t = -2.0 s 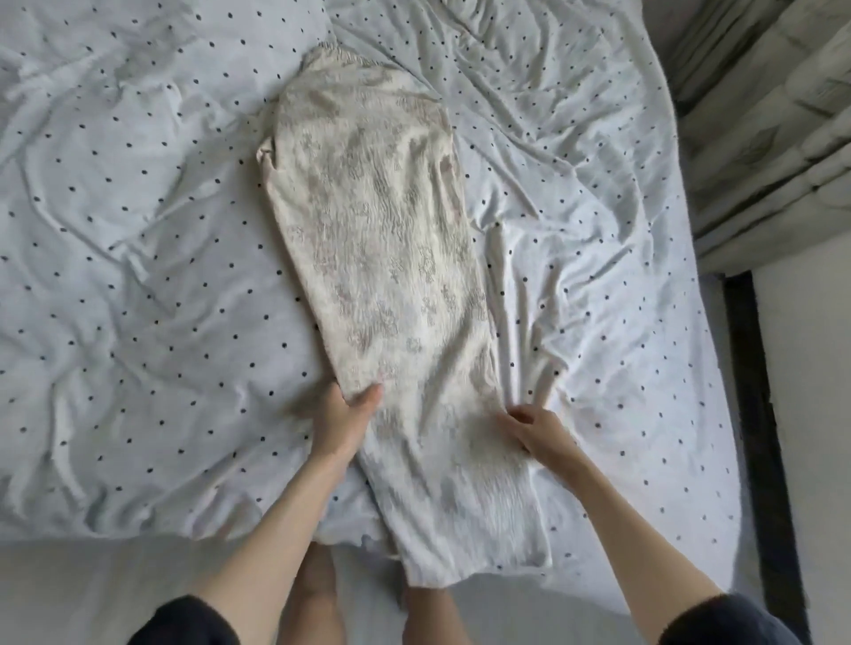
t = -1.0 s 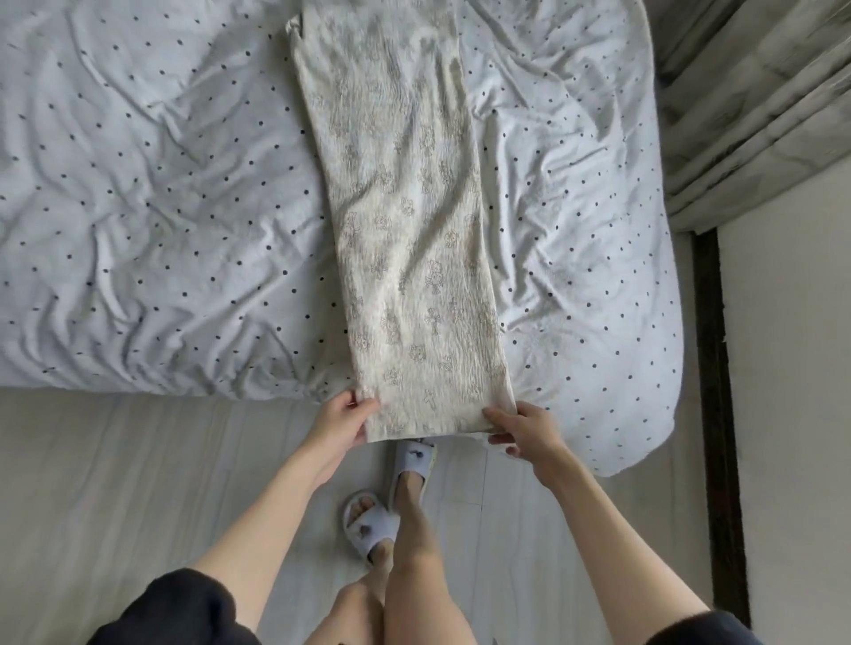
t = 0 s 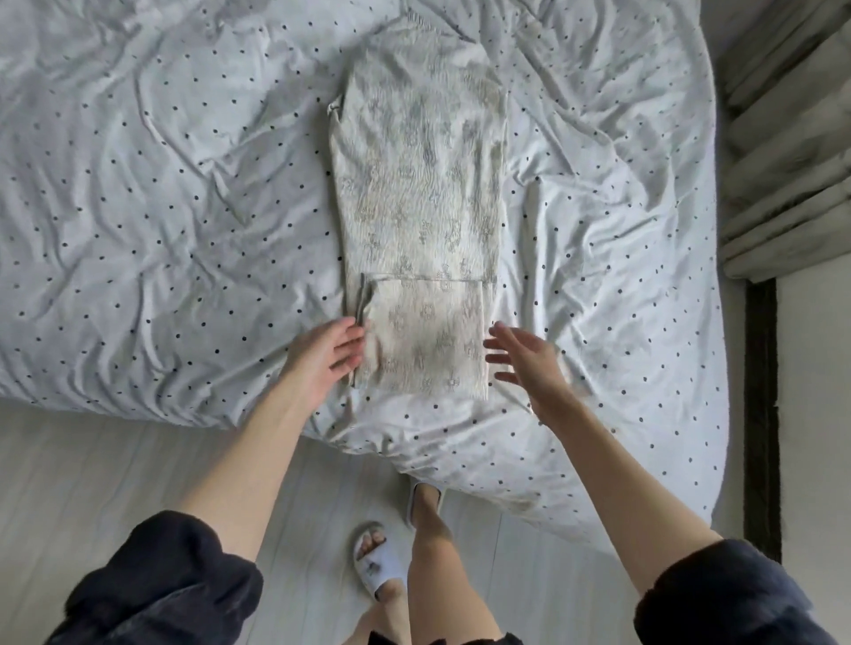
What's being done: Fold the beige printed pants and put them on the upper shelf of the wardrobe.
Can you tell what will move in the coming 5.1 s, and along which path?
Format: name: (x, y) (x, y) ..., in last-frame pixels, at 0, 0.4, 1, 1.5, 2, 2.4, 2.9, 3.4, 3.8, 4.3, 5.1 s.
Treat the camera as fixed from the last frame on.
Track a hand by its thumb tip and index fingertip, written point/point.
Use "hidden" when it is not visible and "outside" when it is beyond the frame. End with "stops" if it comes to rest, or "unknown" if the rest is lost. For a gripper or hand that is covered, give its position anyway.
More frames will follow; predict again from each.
beige printed pants: (419, 219) (421, 212) (415, 282) (415, 265) (422, 229) (421, 223) (424, 312) (437, 269) (435, 248) (444, 269) (440, 197)
left hand: (353, 327)/(358, 325) (378, 355)/(365, 360) (360, 461)/(349, 463) (355, 406)/(356, 410) (374, 364)/(356, 372) (367, 352)/(362, 359) (360, 455)/(356, 447) (319, 288)/(337, 300) (376, 335)/(357, 342) (369, 334)/(365, 337) (429, 207)/(429, 175)
right hand: (495, 326)/(487, 332) (469, 376)/(478, 390) (487, 482)/(500, 494) (501, 440)/(500, 444) (492, 366)/(490, 376) (474, 369)/(475, 384) (493, 473)/(500, 484) (552, 301)/(524, 317) (490, 339)/(498, 353) (502, 355)/(514, 362) (458, 239)/(471, 210)

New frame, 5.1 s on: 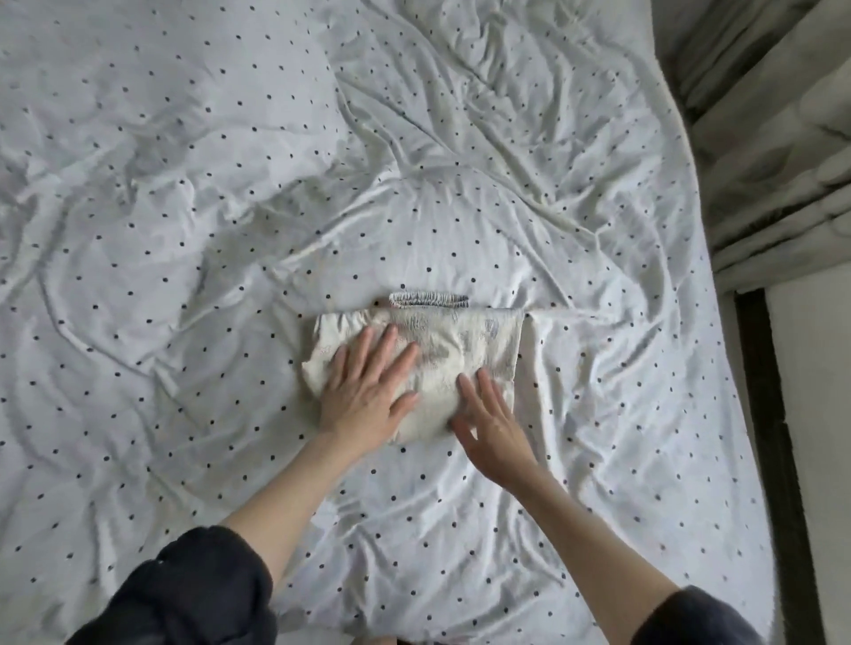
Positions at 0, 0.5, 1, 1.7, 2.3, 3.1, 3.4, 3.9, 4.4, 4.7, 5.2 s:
beige printed pants: (425, 366) (427, 373) (412, 374) (405, 372) (554, 353) hidden hidden hidden hidden hidden hidden
left hand: (416, 390)/(408, 341) (390, 375)/(371, 330) (384, 410)/(341, 413) (346, 411)/(350, 420) (440, 299)/(446, 294) unknown
right hand: (454, 413)/(462, 369) (501, 363)/(509, 371) (489, 363)/(501, 378) (423, 328)/(429, 305) (622, 362)/(666, 376) unknown

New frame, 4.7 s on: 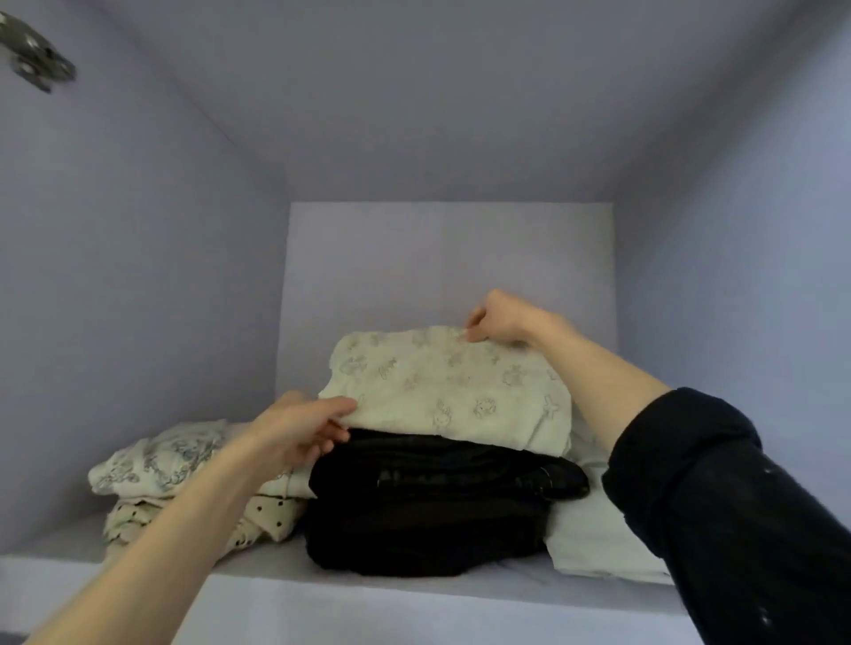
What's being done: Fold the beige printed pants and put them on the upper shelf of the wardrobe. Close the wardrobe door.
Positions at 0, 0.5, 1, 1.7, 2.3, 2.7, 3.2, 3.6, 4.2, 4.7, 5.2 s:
beige printed pants: (449, 386) (442, 432) (440, 404) (476, 411) stops
left hand: (356, 400)/(345, 425) (438, 416)/(432, 417) (364, 439)/(376, 401) unknown
right hand: (466, 339)/(470, 339) (453, 411)/(449, 411) (480, 429)/(469, 401) unknown

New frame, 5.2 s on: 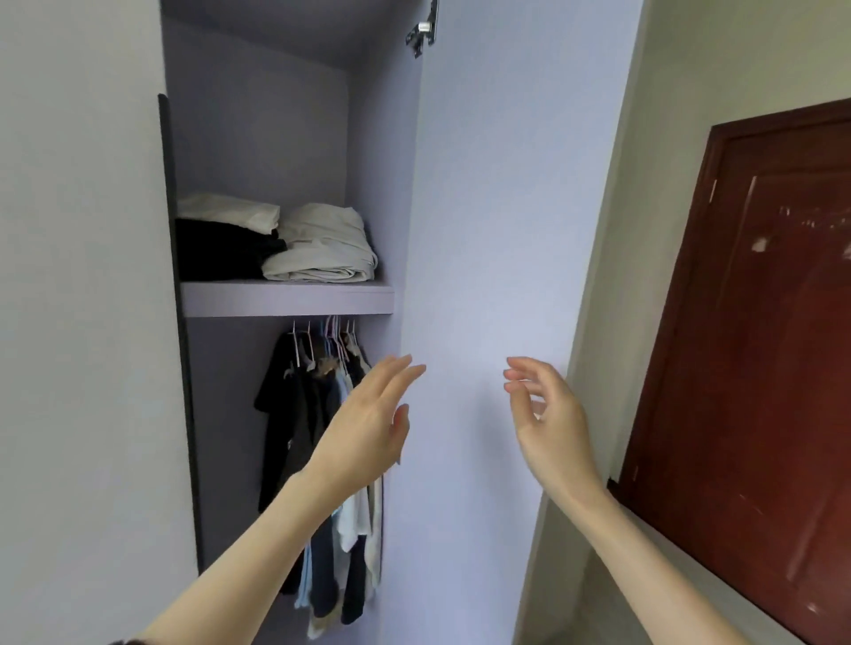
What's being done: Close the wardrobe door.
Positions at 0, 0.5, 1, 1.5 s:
plain wardrobe door without handle: (492, 306) (472, 301) (364, 294) (350, 243)
left hand: (398, 405)/(418, 366) (522, 427)/(492, 344) (300, 405)/(263, 332) (202, 356)/(149, 280)
right hand: (513, 385)/(502, 364) (569, 384)/(549, 342) (306, 386)/(279, 351) (207, 310)/(216, 245)

